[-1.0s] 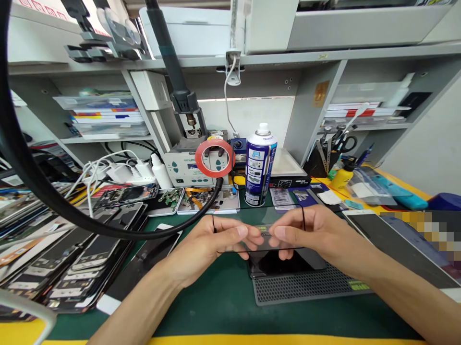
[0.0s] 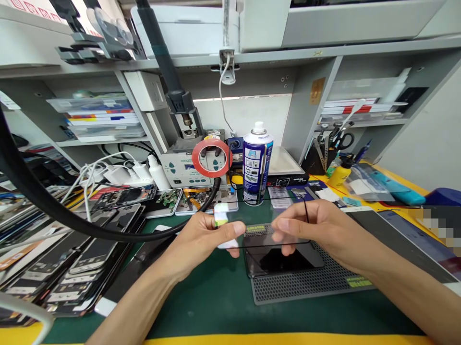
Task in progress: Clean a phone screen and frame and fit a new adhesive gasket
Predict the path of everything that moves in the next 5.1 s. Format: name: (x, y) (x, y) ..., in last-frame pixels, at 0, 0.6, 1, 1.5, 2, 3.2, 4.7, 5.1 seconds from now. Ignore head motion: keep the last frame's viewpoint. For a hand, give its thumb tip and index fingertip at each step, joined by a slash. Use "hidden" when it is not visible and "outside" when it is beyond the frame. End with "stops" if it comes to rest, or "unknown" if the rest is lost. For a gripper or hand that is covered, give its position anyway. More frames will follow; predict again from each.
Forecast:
clear glass screen panel with black border: (262, 232) (275, 212) (268, 217) (271, 222) (273, 216) (270, 218) stops
left hand: (246, 226)/(239, 254) (219, 198)/(223, 210) (223, 202)/(241, 217) (225, 205)/(234, 225) (216, 198)/(217, 216) (230, 218)/(223, 226) (224, 206)/(233, 222) (224, 209)/(225, 229)
right hand: (278, 221)/(277, 233) (287, 205)/(285, 219) (281, 214)/(279, 224) (283, 217)/(283, 226) (286, 209)/(286, 222) (285, 217)/(283, 227) (282, 211)/(283, 222) (282, 210)/(284, 223)

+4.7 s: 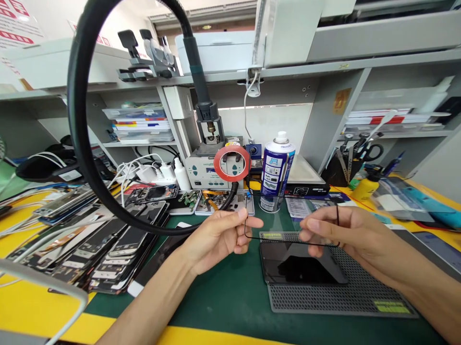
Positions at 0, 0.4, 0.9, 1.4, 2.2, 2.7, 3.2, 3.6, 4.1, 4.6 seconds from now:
left hand: (248, 209)/(256, 225) (249, 212)/(248, 230) (258, 216)/(250, 227) (256, 222)/(252, 231) (243, 209)/(247, 215) (249, 218)/(256, 226) (250, 218)/(252, 228) (249, 218)/(253, 229) (250, 217)/(248, 220) (251, 218)/(254, 210)

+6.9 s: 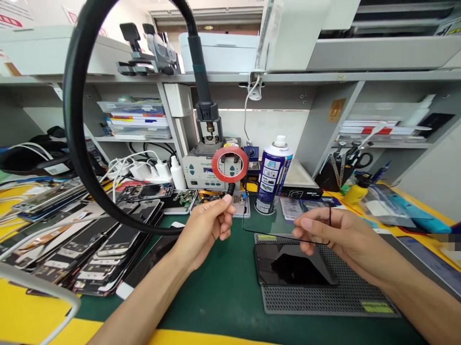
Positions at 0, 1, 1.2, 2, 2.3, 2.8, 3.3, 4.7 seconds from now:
left hand: (234, 196)/(236, 214) (256, 226)/(252, 234) (241, 211)/(233, 220) (249, 214)/(258, 225) (249, 215)/(252, 228) (249, 213)/(254, 213) (249, 215)/(249, 211) (243, 212)/(227, 227)
right hand: (302, 221)/(299, 228) (296, 227)/(292, 235) (306, 216)/(302, 223) (305, 219)/(303, 228) (304, 218)/(303, 227) stops

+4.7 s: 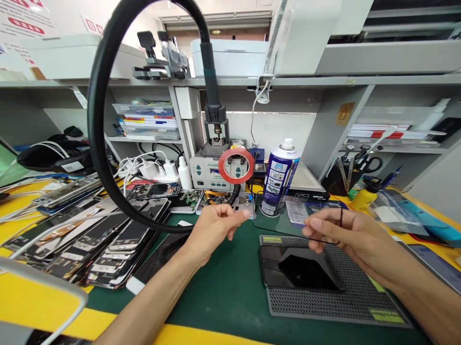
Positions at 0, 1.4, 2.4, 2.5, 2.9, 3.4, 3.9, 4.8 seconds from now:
clear glass screen panel with black border: (297, 218) (296, 219) (291, 225) (291, 225) (290, 234) (285, 235) (285, 238) (283, 241)
left hand: (250, 212)/(233, 227) (244, 200)/(241, 211) (261, 226)/(256, 239) (262, 226)/(254, 239) (255, 211)/(264, 227) (250, 208)/(256, 227) (250, 215)/(239, 227) (256, 215)/(261, 228)
right hand: (312, 219)/(309, 226) (311, 226)/(307, 230) (304, 228)/(300, 234) (303, 228)/(299, 235) (306, 236)/(301, 244) (299, 236)/(296, 247) (299, 240)/(297, 250) (299, 243)/(294, 253)

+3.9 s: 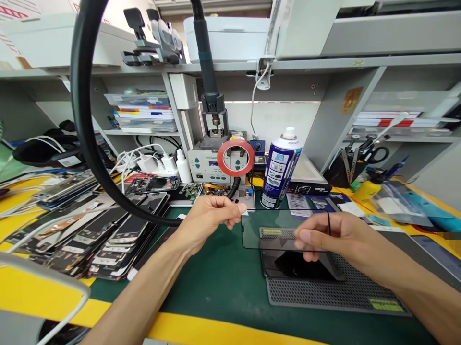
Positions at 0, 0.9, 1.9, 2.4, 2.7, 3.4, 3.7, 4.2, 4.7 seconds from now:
clear glass screen panel with black border: (285, 230) (283, 233) (281, 226) (283, 228) (281, 229) (274, 215) (277, 219) (276, 218) (266, 206)
left hand: (250, 208)/(238, 220) (255, 207)/(260, 221) (271, 220)/(269, 229) (268, 223)/(267, 238) (266, 220)/(267, 233) (259, 211)/(259, 222) (262, 215)/(264, 223) (261, 216)/(261, 226) (252, 203)/(251, 209)
right hand: (300, 233)/(297, 242) (299, 235)/(295, 245) (303, 230)/(292, 232) (319, 203)/(297, 217) (311, 207)/(300, 225) (319, 206)/(308, 221) (310, 218)/(294, 236) (305, 217)/(321, 245) (331, 194)/(327, 231)

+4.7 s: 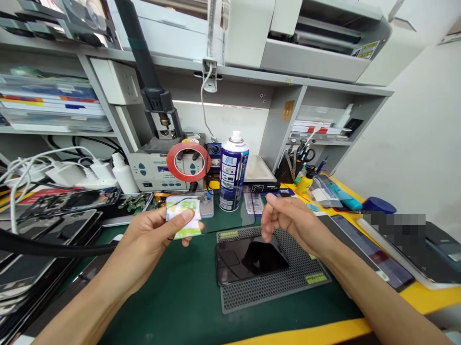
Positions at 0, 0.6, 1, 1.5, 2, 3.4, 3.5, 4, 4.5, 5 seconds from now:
clear glass screen panel with black border: (211, 213) (211, 211) (221, 219) (182, 205) (236, 231) (240, 226) (240, 226) (209, 238) (180, 254) (202, 246)
left hand: (196, 212)/(199, 218) (197, 215)/(199, 222) (204, 220)/(207, 229) (188, 209)/(193, 210) (191, 232)/(217, 215) (210, 225)/(212, 235) (210, 226)/(212, 236) (180, 231)/(181, 236) (159, 249)/(160, 243) (192, 239)/(188, 239)
right hand: (267, 194)/(267, 228) (261, 207)/(254, 201) (247, 227)/(241, 237) (263, 216)/(269, 219) (268, 213)/(270, 223) (272, 222)/(268, 233) (273, 223)/(269, 235) (289, 196)/(288, 209) (279, 211)/(279, 222) (284, 188)/(288, 196)

